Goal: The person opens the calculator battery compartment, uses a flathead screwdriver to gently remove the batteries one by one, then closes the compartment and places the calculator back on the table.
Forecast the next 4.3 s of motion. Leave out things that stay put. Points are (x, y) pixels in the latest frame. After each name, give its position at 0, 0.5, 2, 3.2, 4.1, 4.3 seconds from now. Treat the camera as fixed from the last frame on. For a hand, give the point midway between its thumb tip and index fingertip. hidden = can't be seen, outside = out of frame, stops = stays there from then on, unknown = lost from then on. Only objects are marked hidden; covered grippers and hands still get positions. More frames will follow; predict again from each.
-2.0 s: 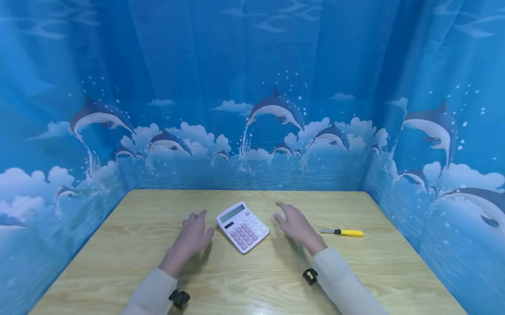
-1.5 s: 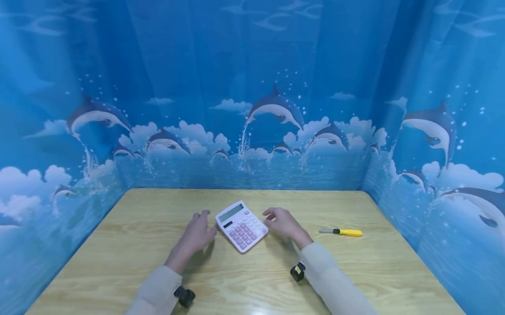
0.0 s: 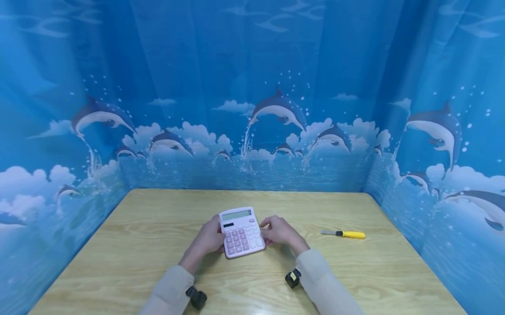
left hand: (222, 227) (223, 232) (223, 230) (226, 230) (229, 219) (232, 216)

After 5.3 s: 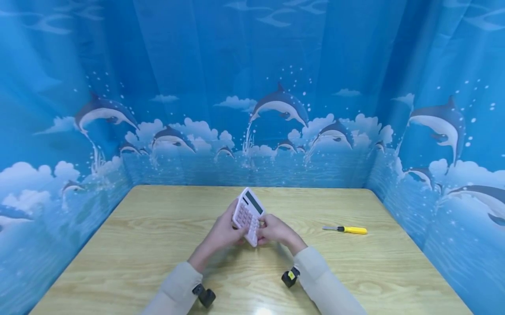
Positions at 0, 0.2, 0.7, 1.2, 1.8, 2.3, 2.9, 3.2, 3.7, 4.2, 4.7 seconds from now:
pink and white calculator: (249, 217) (249, 217) (250, 218) (250, 217) (251, 216) (253, 213) (255, 214) (254, 218) (253, 223) (254, 227) (250, 236)
left hand: (243, 213) (242, 213) (240, 216) (239, 216) (241, 218) (246, 216) (251, 226) (252, 230) (251, 234) (253, 237) (244, 228)
right hand: (255, 231) (256, 231) (254, 231) (257, 222) (263, 204) (267, 198) (267, 200) (267, 202) (265, 207) (264, 213) (262, 220)

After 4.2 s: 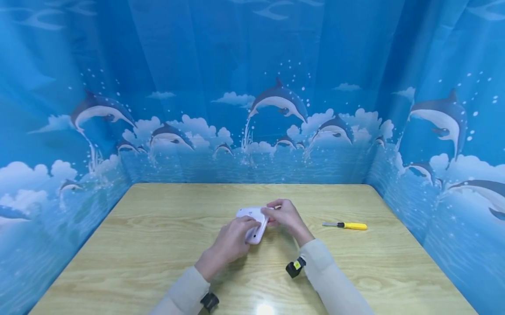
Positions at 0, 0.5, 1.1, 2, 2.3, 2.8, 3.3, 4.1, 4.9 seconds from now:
pink and white calculator: (253, 224) (249, 234) (247, 238) (247, 241) stops
left hand: (253, 235) (243, 226) (231, 217) (231, 226) (230, 226) (230, 227) (232, 227) (235, 229) (236, 234)
right hand: (264, 210) (261, 218) (260, 223) stops

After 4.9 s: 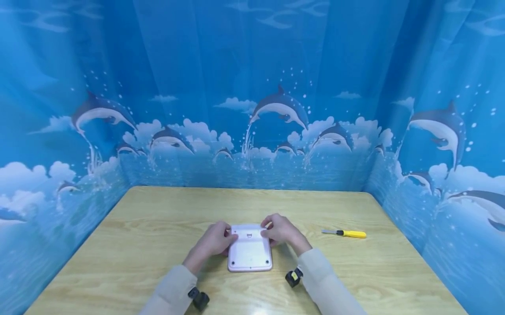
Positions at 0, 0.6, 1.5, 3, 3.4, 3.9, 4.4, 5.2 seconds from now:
left hand: (236, 239) (235, 232) stops
right hand: (260, 232) (260, 233) (260, 231) (258, 231) (258, 231) (257, 231) (258, 231) (247, 229)

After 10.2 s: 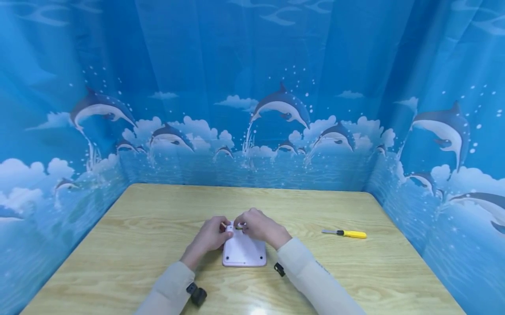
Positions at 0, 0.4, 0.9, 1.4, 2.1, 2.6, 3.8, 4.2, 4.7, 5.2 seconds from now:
small white battery cover: (241, 225) (241, 224) (241, 224) (241, 225) (251, 220) (256, 217) (268, 212) (271, 211) (277, 210) (285, 210)
right hand: (237, 230) (238, 229) (238, 228) (239, 230) (250, 223) (254, 222) (267, 216) (271, 214) (277, 215) (283, 213)

